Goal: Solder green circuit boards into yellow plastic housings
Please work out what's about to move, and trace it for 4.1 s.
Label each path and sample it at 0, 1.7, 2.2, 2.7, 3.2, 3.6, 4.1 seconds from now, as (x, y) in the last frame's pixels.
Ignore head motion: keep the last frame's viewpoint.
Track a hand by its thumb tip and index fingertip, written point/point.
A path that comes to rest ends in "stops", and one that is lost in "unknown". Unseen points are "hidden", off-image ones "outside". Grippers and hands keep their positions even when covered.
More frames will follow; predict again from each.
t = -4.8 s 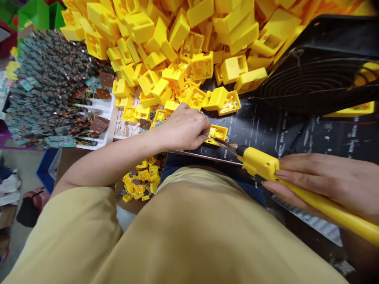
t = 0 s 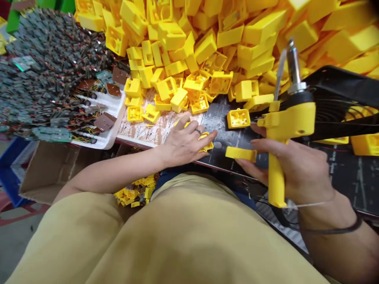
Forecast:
yellow soldering gun: (287, 122) (253, 100) (258, 105) (265, 110) (271, 116) (250, 133) (239, 121)
yellow plastic housing: (241, 154) (237, 154) (237, 154) (237, 154) (239, 156) (236, 157) (231, 150)
yellow plastic housing: (239, 118) (234, 129) (235, 130) (237, 132) (238, 133) (232, 134) hidden
yellow plastic housing: (205, 142) (218, 153) stops
yellow plastic housing: hidden (185, 140) (199, 149) stops
yellow plastic housing: (200, 103) (200, 103) (205, 120) (215, 136) (215, 136) (215, 136) (215, 130)
yellow plastic housing: hidden hidden hidden (210, 99) (198, 127) (198, 130) hidden
left hand: (208, 150)/(214, 129) (191, 149)/(191, 132) (187, 118)/(193, 119) (206, 115)/(216, 116) (195, 122)/(210, 113) (206, 151)/(209, 125) (207, 169)/(210, 127)
right hand: (239, 152)/(249, 141) (229, 132)/(234, 121) unknown

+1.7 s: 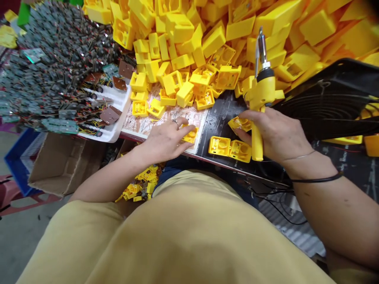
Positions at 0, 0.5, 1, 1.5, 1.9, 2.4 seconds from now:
yellow soldering gun: (261, 95) (266, 100) (273, 105) (280, 111) (256, 129) (246, 116)
yellow plastic housing: (189, 135) (203, 144) stops
yellow plastic housing: (205, 99) (210, 115) (221, 131) (221, 131) (221, 131) (220, 124)
yellow plastic housing: hidden hidden (216, 94) (203, 123) (202, 126) hidden
left hand: (194, 145)/(195, 128) (192, 113)/(197, 114) (211, 110)/(222, 112) (200, 118)/(215, 109) (210, 147)/(213, 121) (210, 164)/(214, 123)

